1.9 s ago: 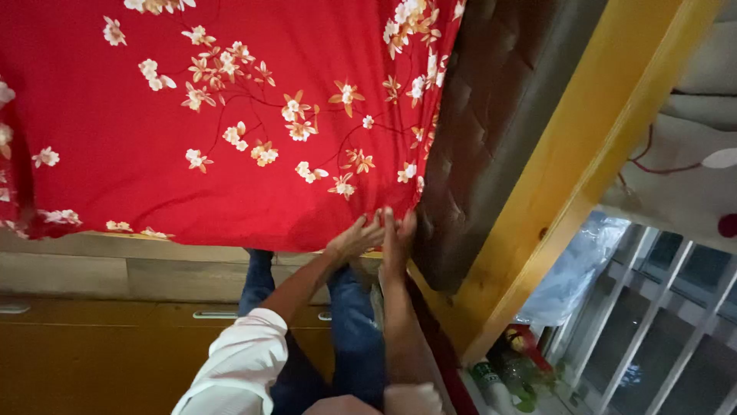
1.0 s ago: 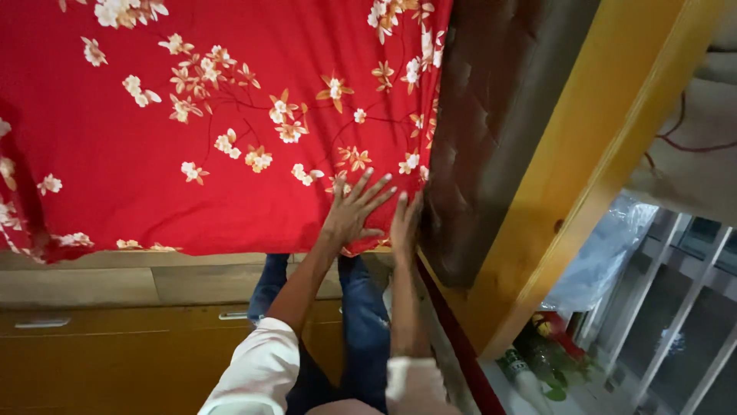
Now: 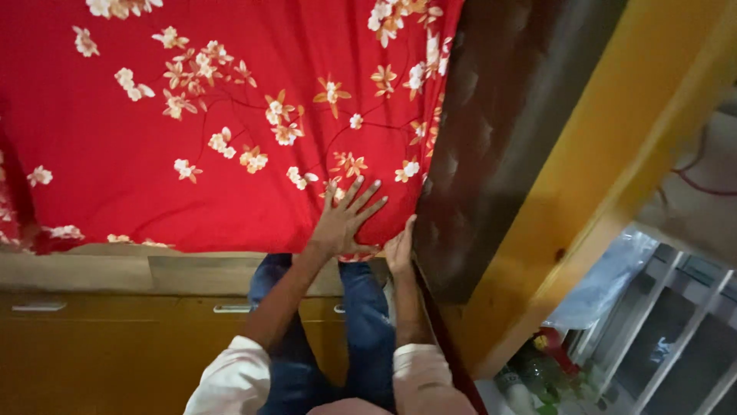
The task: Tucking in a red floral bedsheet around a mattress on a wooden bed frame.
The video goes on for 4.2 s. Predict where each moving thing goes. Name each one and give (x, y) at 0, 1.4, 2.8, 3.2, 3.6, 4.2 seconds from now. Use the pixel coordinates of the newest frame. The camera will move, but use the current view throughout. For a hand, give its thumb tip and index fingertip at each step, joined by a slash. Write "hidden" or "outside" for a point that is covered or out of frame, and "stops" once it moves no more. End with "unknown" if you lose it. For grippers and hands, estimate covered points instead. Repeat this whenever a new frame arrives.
red floral bedsheet: (219, 124) (211, 101) (214, 95) (213, 89) stops
left hand: (371, 259)/(385, 202) (309, 234)/(327, 218) (348, 199)/(342, 116) (348, 202)/(342, 119) (342, 200)/(336, 122) (338, 207)/(327, 129)
right hand: (418, 221)/(400, 206) (401, 228)/(394, 229) (409, 117)/(438, 115) (411, 154)/(446, 155) (398, 150)/(445, 162) (401, 124)/(438, 123)

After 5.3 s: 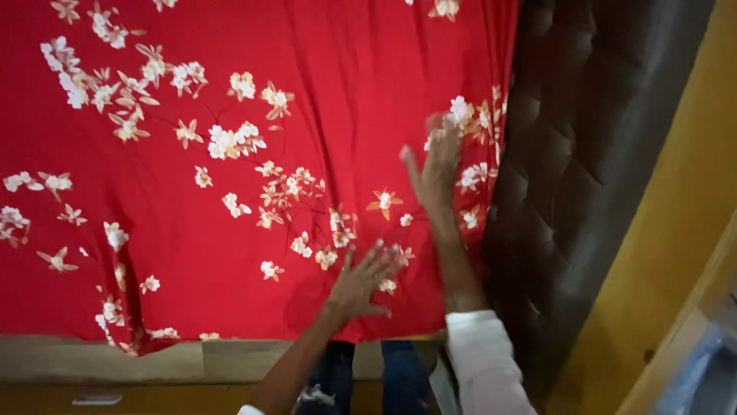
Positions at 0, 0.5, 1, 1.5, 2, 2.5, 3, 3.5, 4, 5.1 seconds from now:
red floral bedsheet: (253, 171) (255, 167) (273, 119) (289, 82) (293, 90) (286, 99) (284, 101) (279, 79) (288, 99) (292, 91)
left hand: (389, 319)/(401, 261) (361, 189)/(338, 139) (379, 99)/(369, 53) (380, 125)/(380, 90) (377, 123)/(380, 89) (375, 121)/(379, 86) (374, 119)/(378, 84) (372, 127)/(375, 103) (372, 124)/(370, 104) (369, 120)/(368, 101)
right hand: (412, 147)/(449, 119) (367, 189)/(390, 157) (356, 208)/(374, 177) (515, 40)/(529, 41) (498, 81)/(519, 84) (468, 88)/(518, 92) (456, 127)/(514, 123) (360, 28)/(366, 22) (514, 0)/(524, 8) (498, 44)/(518, 28)

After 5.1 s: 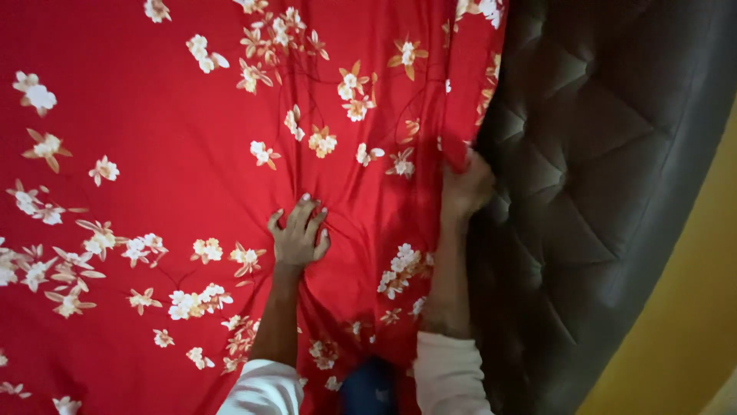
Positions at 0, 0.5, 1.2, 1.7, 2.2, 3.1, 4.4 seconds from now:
red floral bedsheet: (242, 205) (245, 216) (241, 221) (248, 228) (247, 238) (256, 239) (245, 196)
right hand: (444, 161)/(460, 147) (469, 150)/(516, 138) (417, 183)/(466, 188) (429, 215)/(465, 202) (432, 239)/(448, 237) (417, 244)/(441, 234) (442, 44)/(491, 44)

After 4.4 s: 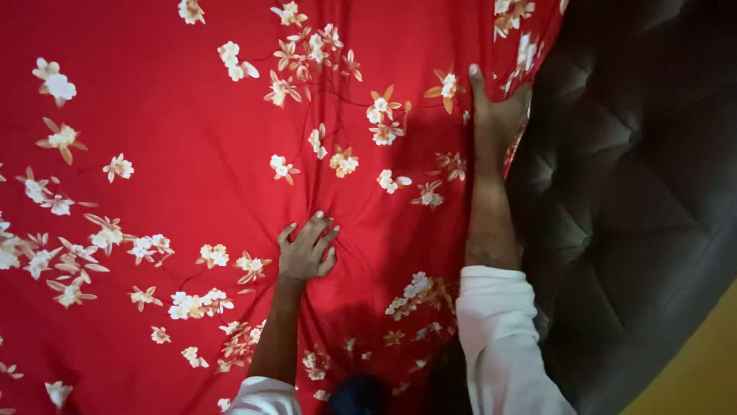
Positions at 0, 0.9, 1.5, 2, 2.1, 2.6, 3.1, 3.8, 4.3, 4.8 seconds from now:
red floral bedsheet: (253, 202) (261, 197) (237, 139) (193, 175) (201, 179) (195, 159) (210, 155) (213, 158) (218, 137) (210, 143)
left hand: (332, 248)/(334, 229) (326, 261)/(329, 242) (365, 118)/(365, 106) (376, 167)/(400, 138) (375, 176)/(401, 150) (368, 183)/(391, 157) (363, 191)/(389, 168) (365, 195)/(389, 174) (365, 202)/(389, 180) (362, 205)/(387, 181)
right hand: (475, 72)/(524, 78) (478, 56)/(525, 46) (443, 91)/(500, 74) (406, 203)/(441, 186) (407, 208)/(446, 195) (408, 163)/(442, 185) (436, 124)/(455, 147) (427, 93)/(460, 137) outside outside

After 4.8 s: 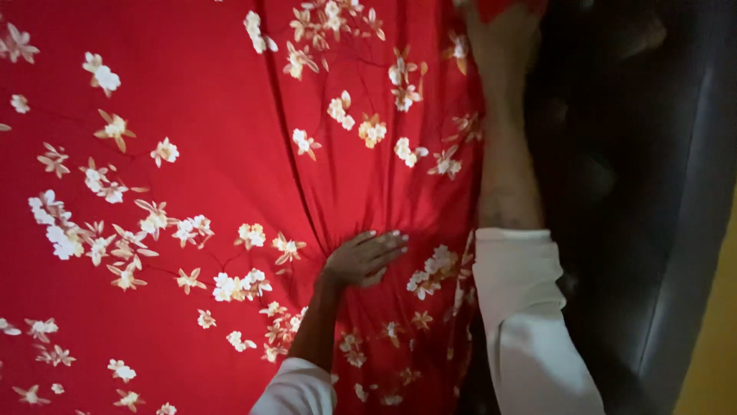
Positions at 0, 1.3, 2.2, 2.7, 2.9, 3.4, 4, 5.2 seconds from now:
red floral bedsheet: (244, 205) (262, 265) (236, 256) (236, 256) (236, 256) (252, 406) (217, 393) (254, 402)
left hand: (381, 270)/(403, 249) (368, 212)/(397, 199) (349, 309)/(334, 269) (285, 363)/(297, 344) (276, 402)/(292, 340) outside/(282, 402) outside outside
right hand: (465, 6)/outside (393, 372)/(418, 357) (384, 329)/(413, 309) outside outside outside outside (432, 397)/(454, 379)

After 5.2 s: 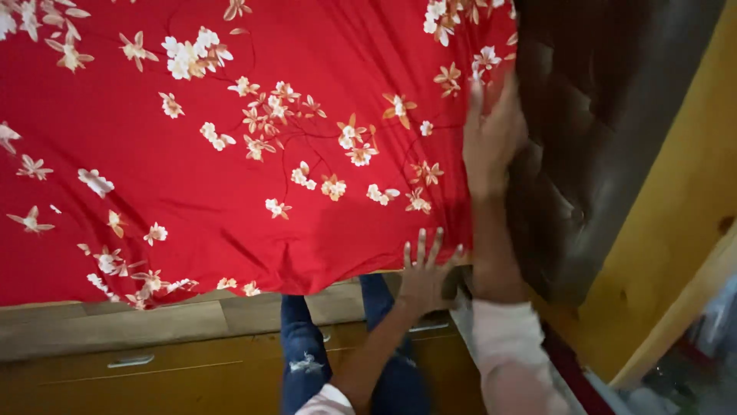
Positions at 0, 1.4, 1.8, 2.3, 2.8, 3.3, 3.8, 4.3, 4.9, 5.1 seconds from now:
red floral bedsheet: (248, 144) (269, 151) (255, 133) (252, 143) (245, 124) (288, 138) (272, 162) (254, 159) (276, 171) (328, 152)
left hand: (460, 298)/(461, 245) (471, 271)/(485, 236) (463, 249)/(471, 237) (461, 241)/(467, 204) (413, 223)/(374, 156) (397, 221)/(348, 157) (299, 265)/(266, 246) (167, 280)/(154, 285) (78, 294)/(92, 289) (124, 296)/(146, 296)
right hand: (472, 81)/(500, 68) (485, 222)/(485, 203) (464, 68)/(486, 30) (353, 88)/(342, 26) (454, 12)/outside (388, 195)/(406, 154) (310, 164)/(322, 111) (314, 330)/(318, 306) (416, 249)/(417, 258) (430, 254)/(423, 257)

